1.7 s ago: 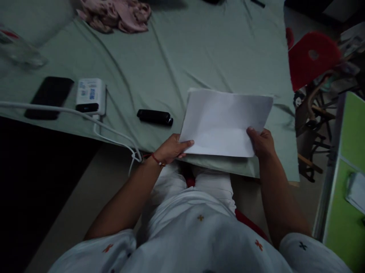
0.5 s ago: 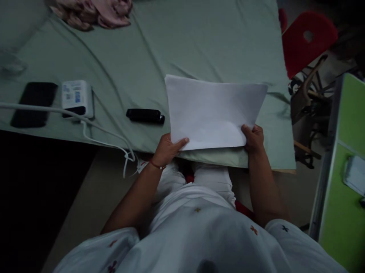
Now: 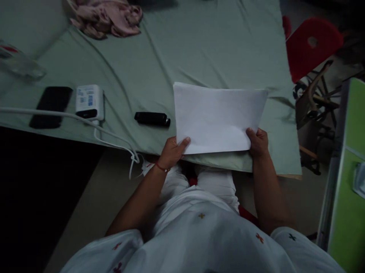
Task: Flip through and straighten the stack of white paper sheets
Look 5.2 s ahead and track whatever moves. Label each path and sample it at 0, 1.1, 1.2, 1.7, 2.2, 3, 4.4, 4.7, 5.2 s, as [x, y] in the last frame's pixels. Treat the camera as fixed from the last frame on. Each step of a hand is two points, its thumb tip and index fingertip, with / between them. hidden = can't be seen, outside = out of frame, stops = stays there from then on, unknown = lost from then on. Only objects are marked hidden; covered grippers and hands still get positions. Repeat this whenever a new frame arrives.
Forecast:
stack of white paper sheets: [218, 120] [220, 126] [220, 126] [215, 116] [204, 109] [223, 129] [228, 140] [225, 140] [231, 139]
left hand: [192, 137]/[186, 146] [188, 132]/[186, 138] [188, 131]/[186, 138] [169, 136]/[163, 131] [160, 134]/[157, 112] [164, 135]/[159, 122] [197, 137]/[194, 140] [195, 134]/[192, 136] [197, 137]/[192, 136]
right hand: [246, 129]/[245, 133] [239, 144]/[243, 151] [238, 144]/[244, 152] [235, 134]/[241, 140] [223, 123]/[229, 127] [244, 136]/[246, 140] [259, 155]/[258, 155] [255, 155]/[259, 163] [260, 154]/[263, 160]

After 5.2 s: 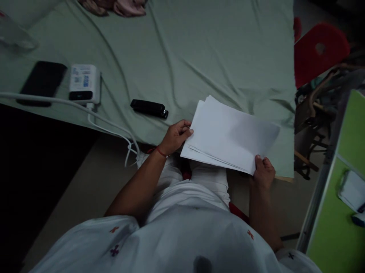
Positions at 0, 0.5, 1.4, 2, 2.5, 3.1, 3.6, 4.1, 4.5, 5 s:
stack of white paper sheets: [229, 136] [237, 133] [238, 134] [236, 133] [228, 136] [226, 136] [232, 136] [226, 137] [224, 137] [222, 139]
left hand: [195, 132]/[191, 130] [197, 135]/[192, 135] [194, 143]/[194, 122] [189, 131]/[192, 134] [194, 129]/[190, 131] [195, 128]/[189, 129] [193, 130]/[194, 127] [198, 133]/[191, 132] [198, 134]/[189, 132] [197, 132]/[191, 116]
right hand: [256, 154]/[258, 161] [260, 154]/[261, 164] [263, 155]/[262, 156] [261, 155]/[261, 158] [257, 154]/[260, 157] [259, 154]/[260, 159] [261, 154]/[262, 161] [259, 154]/[260, 156] [257, 154]/[258, 155] [253, 155]/[256, 152]

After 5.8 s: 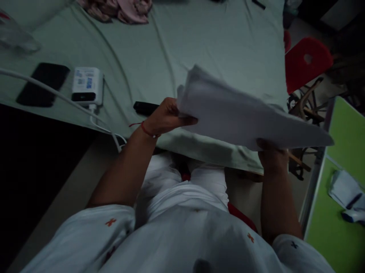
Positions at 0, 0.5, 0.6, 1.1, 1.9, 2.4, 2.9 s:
stack of white paper sheets: [240, 115] [226, 121] [226, 116] [218, 121] [212, 126] [214, 123] [221, 129]
left hand: [196, 123]/[190, 118] [194, 132]/[191, 123] [193, 131]/[189, 125] [193, 130]/[190, 126] [186, 125]/[182, 133] [184, 125]/[182, 133] [193, 125]/[186, 130]

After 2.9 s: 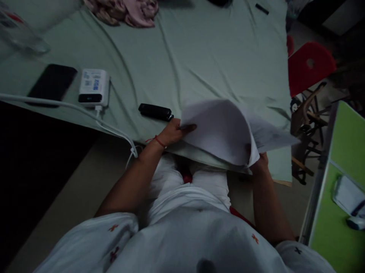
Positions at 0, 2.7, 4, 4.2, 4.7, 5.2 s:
stack of white paper sheets: [225, 133] [223, 132] [208, 121] [210, 122] [211, 123] [211, 126]
left hand: [198, 128]/[190, 132] [194, 130]/[190, 124] [193, 138]/[185, 141] [193, 138]/[186, 140] [190, 138]/[186, 140] [192, 141]/[185, 143]
right hand: [245, 146]/[246, 147] [241, 143]/[242, 146] [237, 137]/[239, 142] [236, 138]/[240, 142] [239, 143]/[240, 146] [241, 147]/[241, 150]

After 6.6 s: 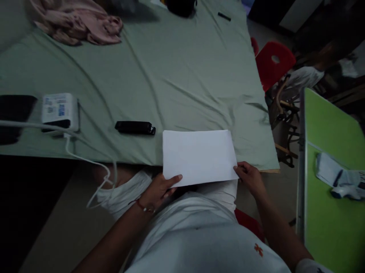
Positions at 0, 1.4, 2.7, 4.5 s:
stack of white paper sheets: [199, 157] [198, 157] [199, 156] [211, 149]
right hand: [234, 166]/[235, 168] [227, 142]/[226, 133] [225, 141]/[227, 133] [228, 146]/[228, 139]

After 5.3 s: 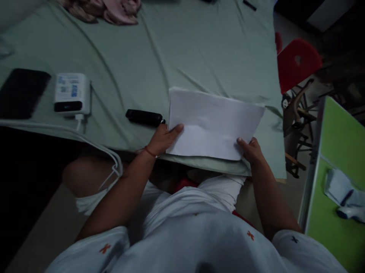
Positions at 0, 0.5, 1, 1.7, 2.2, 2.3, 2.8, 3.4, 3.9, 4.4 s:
stack of white paper sheets: [212, 125] [219, 117] [220, 118] [203, 110] [201, 113] [200, 111] [212, 109] [204, 120] [207, 117] [210, 112]
left hand: [185, 125]/[181, 132] [178, 121]/[175, 134] [180, 121]/[178, 133] [154, 128]/[154, 113] [152, 134]/[159, 118] [153, 135]/[160, 119] [148, 130]/[146, 119] [164, 128]/[159, 138] [165, 129]/[160, 136] [168, 131]/[159, 137]
right hand: [235, 139]/[235, 139] [236, 138]/[237, 136] [236, 140]/[239, 145] [222, 127]/[225, 132] [219, 127]/[223, 134] [218, 127]/[221, 133] [232, 121]/[231, 125] [226, 127]/[229, 128] [228, 124]/[229, 128] [231, 122]/[231, 124]

